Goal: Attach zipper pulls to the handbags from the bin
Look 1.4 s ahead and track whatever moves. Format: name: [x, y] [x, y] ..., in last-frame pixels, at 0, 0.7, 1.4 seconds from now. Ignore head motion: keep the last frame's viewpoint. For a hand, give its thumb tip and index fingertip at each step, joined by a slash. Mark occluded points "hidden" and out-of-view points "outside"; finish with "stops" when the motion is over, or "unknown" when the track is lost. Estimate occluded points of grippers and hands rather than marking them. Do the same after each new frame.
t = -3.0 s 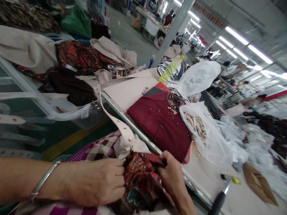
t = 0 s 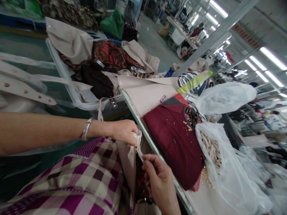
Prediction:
beige handbag with patterned lining: [134, 170] [141, 162] [156, 158]
beige zipper pull: [140, 155] [138, 158] [171, 137]
left hand: [134, 143]/[129, 141] [135, 147]/[128, 145] [167, 135]/[172, 135]
right hand: [145, 160]/[142, 160] [137, 165]/[138, 160] [175, 143]/[174, 138]

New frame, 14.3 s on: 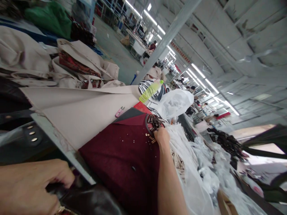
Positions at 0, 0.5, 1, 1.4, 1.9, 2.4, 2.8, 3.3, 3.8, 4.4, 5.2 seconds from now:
dark brown studded zipper pull: hidden hidden [127, 165] outside outside outside outside outside outside outside outside
right hand: [154, 129]/[156, 131] [155, 129]/[157, 131] [131, 175]/[132, 164] outside outside outside outside outside outside outside outside

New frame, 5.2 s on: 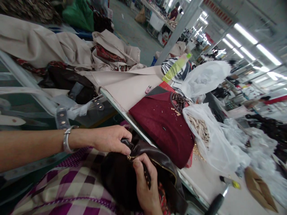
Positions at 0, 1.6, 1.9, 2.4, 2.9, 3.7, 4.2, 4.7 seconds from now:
dark brown handbag with patterned lining: [137, 179] [138, 167] [135, 179] [136, 182] [135, 179] [137, 174] [140, 172] [142, 173]
dark brown studded zipper pull: [145, 171] [143, 161] [140, 163] [137, 161] [134, 163] [131, 161] [130, 157] [129, 153]
right hand: [138, 160]/[133, 169] [139, 151]/[132, 154] [130, 160]/[129, 161] [123, 161]/[123, 164] [124, 160]/[120, 160] [125, 154]/[122, 150] [128, 153]/[124, 154] [127, 155]/[123, 148]

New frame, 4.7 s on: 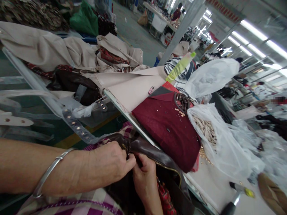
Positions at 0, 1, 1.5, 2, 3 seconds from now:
dark brown studded zipper pull: [132, 155] [129, 154] [127, 160] [129, 159] hidden
left hand: [119, 163]/[126, 160] [112, 165]/[125, 162] unknown
right hand: [131, 157]/[126, 150] [133, 154]/[128, 152] [131, 157]/[127, 160] [137, 164]/[130, 159] [133, 159]/[121, 146]

